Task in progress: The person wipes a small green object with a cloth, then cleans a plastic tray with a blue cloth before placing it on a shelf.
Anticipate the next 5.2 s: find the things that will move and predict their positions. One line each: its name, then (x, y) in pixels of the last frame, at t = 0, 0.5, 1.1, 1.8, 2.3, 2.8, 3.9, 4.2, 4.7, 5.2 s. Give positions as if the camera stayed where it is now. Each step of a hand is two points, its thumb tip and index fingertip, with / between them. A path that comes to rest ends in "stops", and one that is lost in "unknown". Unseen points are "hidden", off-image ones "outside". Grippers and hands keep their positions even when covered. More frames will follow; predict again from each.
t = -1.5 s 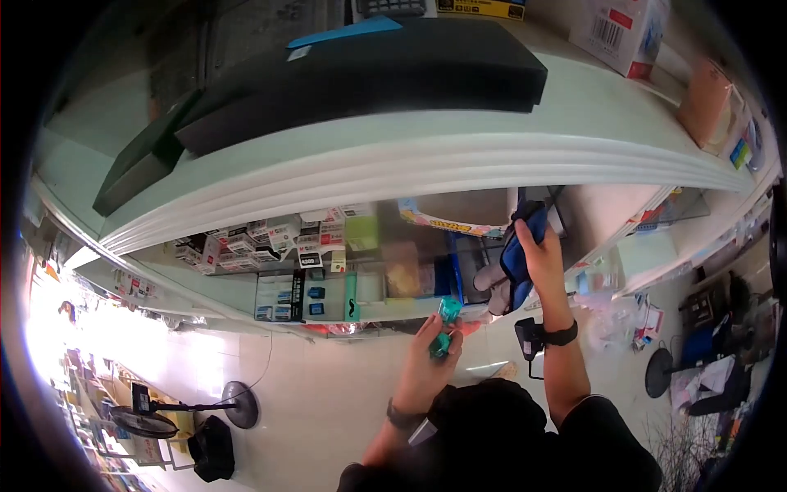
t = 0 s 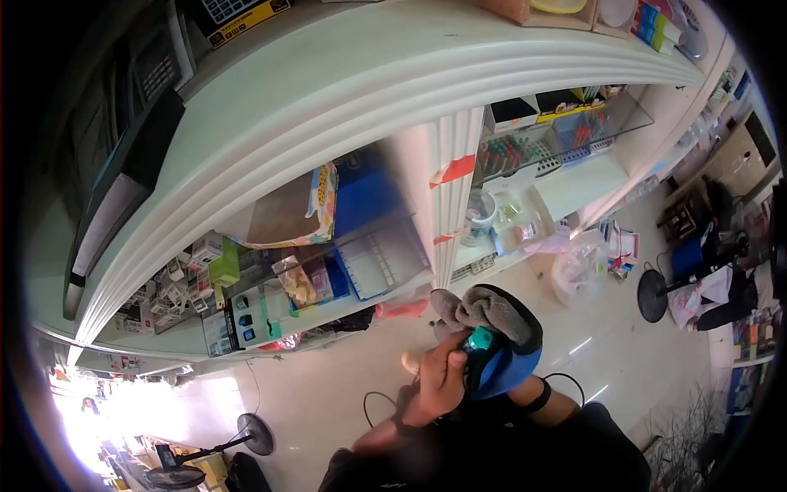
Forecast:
small green plastic object: (478, 341) (472, 345) (454, 350) (454, 348) (468, 352) (464, 339) (465, 338) (464, 330) (459, 329) (471, 338)
blue and grey cloth: (498, 338) (490, 340) (474, 341) (470, 341) (493, 356) (481, 340) (486, 341) (484, 327) (488, 335) (495, 340)
left hand: (461, 348)/(472, 333) (457, 343)/(456, 334) (461, 366)/(449, 335) (453, 357)/(447, 342) (459, 348)/(462, 335) (457, 348)/(457, 324) (457, 319)/(464, 328) (460, 321)/(466, 323) (462, 322)/(463, 314) (469, 335)/(470, 332)
right hand: (481, 325)/(474, 309) (469, 365)/(490, 339) (461, 358)/(469, 339) (458, 372)/(471, 353) (477, 347)/(483, 332) (472, 348)/(488, 336) (476, 340)/(484, 319) (484, 332)/(491, 326) (476, 344)/(481, 314) (485, 334)/(492, 315)

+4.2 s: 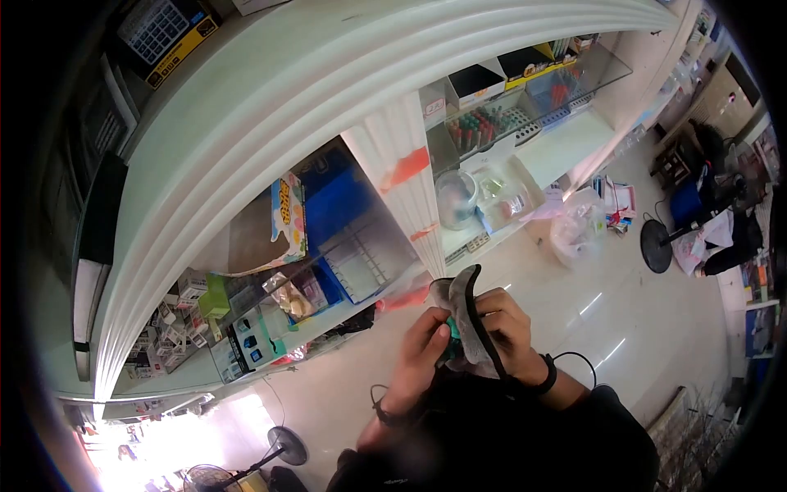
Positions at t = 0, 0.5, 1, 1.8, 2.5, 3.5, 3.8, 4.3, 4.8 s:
small green plastic object: (453, 332) (447, 332) (462, 337) (444, 340) (398, 311) (445, 342) stops
blue and grey cloth: (472, 327) (479, 334) (488, 337) (469, 338) (438, 341) (476, 344) (484, 346) (476, 341) (483, 335)
left hand: (446, 325)/(454, 323) (448, 324)/(450, 315) (460, 336)/(461, 331) (444, 342)/(445, 318) (400, 320)/(384, 304) (452, 349)/(436, 348) (452, 348)/(446, 331) (453, 351)/(444, 327) (459, 351)/(444, 321)
right hand: (474, 332)/(479, 326) (468, 344)/(468, 312) (476, 332)/(482, 311) (448, 337)/(456, 312) (427, 356)/(424, 304) (455, 338)/(477, 321) (453, 355)/(474, 326) (462, 349)/(477, 331) (470, 343)/(476, 322)

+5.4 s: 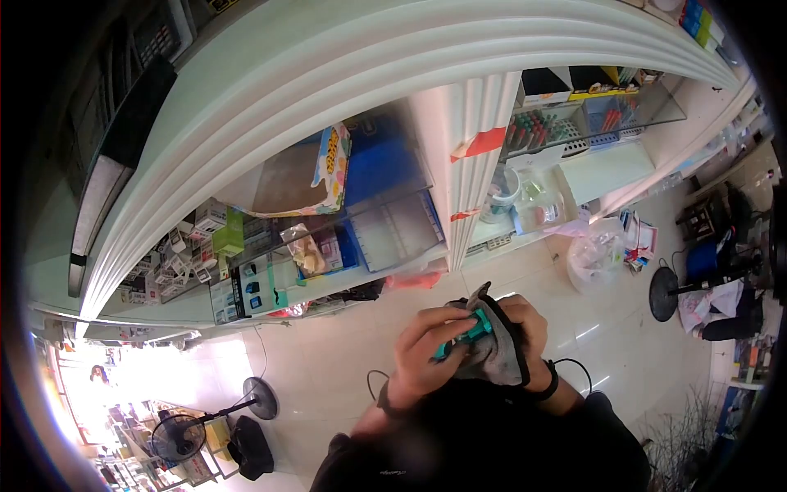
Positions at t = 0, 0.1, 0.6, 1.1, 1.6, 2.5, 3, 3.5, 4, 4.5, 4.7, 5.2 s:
small green plastic object: (467, 332) (469, 334) (458, 326) (466, 348) (456, 340) (447, 343) (454, 429) (457, 467) (435, 455) (440, 379) (432, 351) (418, 321)
blue and grey cloth: (499, 341) (501, 341) (494, 326) (505, 356) (494, 333) (472, 332) (479, 379) (448, 386) (460, 379) (485, 368) (475, 352) (472, 337)
left hand: (460, 337)/(473, 319) (466, 340)/(471, 320) (461, 339)/(460, 323) (459, 354)/(467, 347) (455, 349)/(459, 334) (455, 352)/(457, 325) (449, 438)/(451, 405) (441, 477)/(439, 469) (442, 469)/(442, 466) (443, 400)/(442, 363) (445, 367)/(433, 332) (403, 329)/(417, 302)
right hand: (477, 341)/(493, 317) (481, 340)/(496, 319) (481, 337)/(496, 315) (488, 356)/(490, 324) (476, 351)/(485, 315) (476, 344)/(475, 333) (514, 350)/(525, 355) (532, 454)/(519, 460) (514, 441)/(500, 462) (477, 366)/(476, 353) (450, 362)/(459, 340) (459, 322)/(467, 316)

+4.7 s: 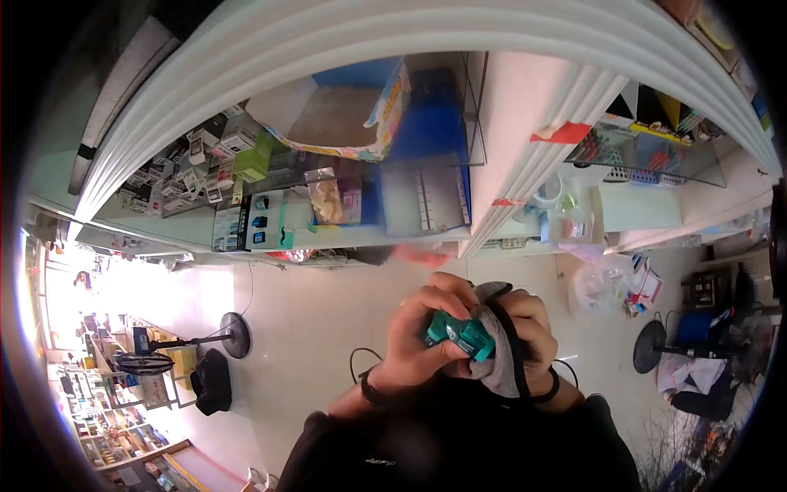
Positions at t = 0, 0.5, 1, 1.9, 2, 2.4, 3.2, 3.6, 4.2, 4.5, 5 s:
small green plastic object: (459, 333) (449, 296) (432, 437) (455, 357) (458, 323) (475, 320) (520, 326) (533, 286) (553, 273) (561, 249) (563, 230)
blue and grey cloth: (500, 344) (496, 328) (470, 325) (507, 330) (503, 335) (511, 312) (553, 331) (589, 327) (624, 318) (631, 293) (658, 299)
left hand: (468, 353)/(464, 312) (430, 301)/(449, 276) (421, 450)/(435, 430) (468, 376)/(484, 343) (473, 342)/(483, 305) (497, 345)/(486, 299) (549, 349)/(543, 309) (546, 291)/(552, 273) (563, 285)/(572, 271) (578, 255)/(573, 242) (572, 230)/(573, 221)
right hand: (471, 350)/(489, 328) (489, 309)/(497, 305) (483, 318)/(495, 314) (489, 344)/(506, 323) (483, 340)/(504, 313) (493, 333)/(514, 310) (557, 335)/(562, 341) (595, 321)/(605, 316) (632, 306)/(636, 304) (635, 292)/(644, 277) (660, 303)/(667, 287)

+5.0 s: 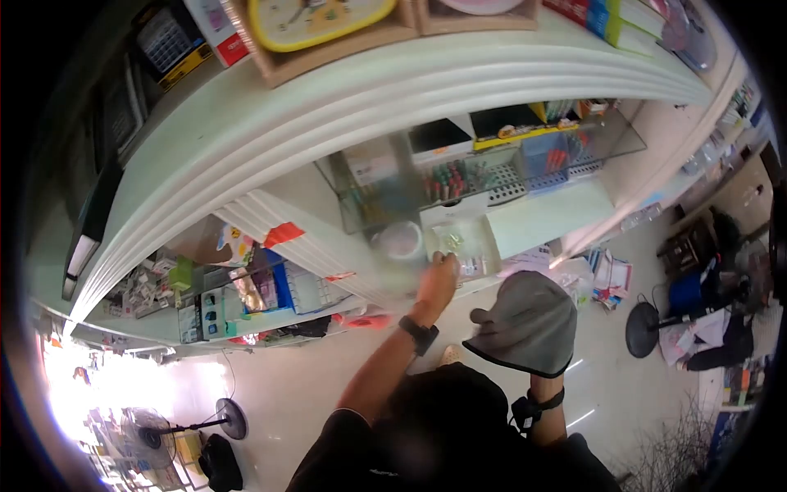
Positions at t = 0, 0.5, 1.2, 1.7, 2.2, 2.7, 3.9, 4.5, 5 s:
small green plastic object: (437, 274) (447, 257) (441, 269) stops
blue and grey cloth: (526, 325) (520, 319) (449, 341) (322, 355) (267, 397) (251, 393) (234, 380) (179, 432) (210, 415)
left hand: (452, 270)/(451, 261) (452, 270)/(453, 263) (402, 352)/(392, 334) (339, 411)/(320, 357) (227, 396)/(252, 375) (207, 401)/(227, 375) (204, 402)/(200, 390) (143, 458)/(155, 467) (204, 415)/(206, 410)
right hand: (529, 329)/(541, 307) (525, 334)/(538, 309) (441, 349)/(452, 317) (315, 373)/(303, 340) (301, 389)/(314, 399) (282, 366)/(276, 356) (257, 347)/(263, 334) (240, 427)/(262, 452) (207, 409)/(217, 397)

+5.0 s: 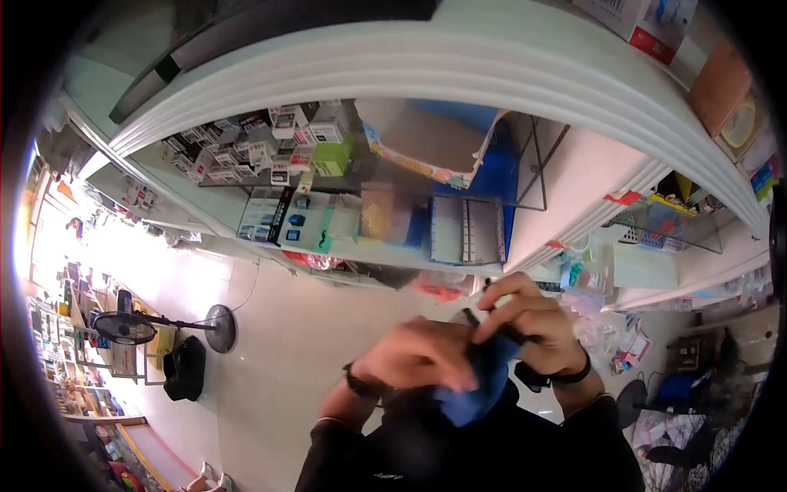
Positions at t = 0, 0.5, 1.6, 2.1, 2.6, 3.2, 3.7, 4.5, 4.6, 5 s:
blue and grey cloth: (473, 373) (453, 287) (436, 242) (489, 195) (488, 195) (457, 172) (430, 167) (388, 160) (376, 139) (420, 131)
open display box with colourful edges: (425, 140) (425, 140) (425, 140) (428, 155) (428, 154) (349, 272) (322, 289) (334, 289) (329, 292) (316, 299)
left hand: (429, 372)/(443, 364) (446, 252)/(441, 232) (418, 213)/(415, 201) (397, 149)/(365, 124) (383, 139)/(370, 126) (278, 244)/(282, 235) (255, 284)/(256, 277) (271, 283)/(269, 273) (267, 288)/(265, 279) (263, 312)/(263, 300)
right hand: (523, 363)/(504, 344) (474, 278)/(481, 252) (470, 258)/(476, 251) (481, 208)/(507, 176) (477, 204)/(503, 165) (442, 160)/(457, 118) unknown

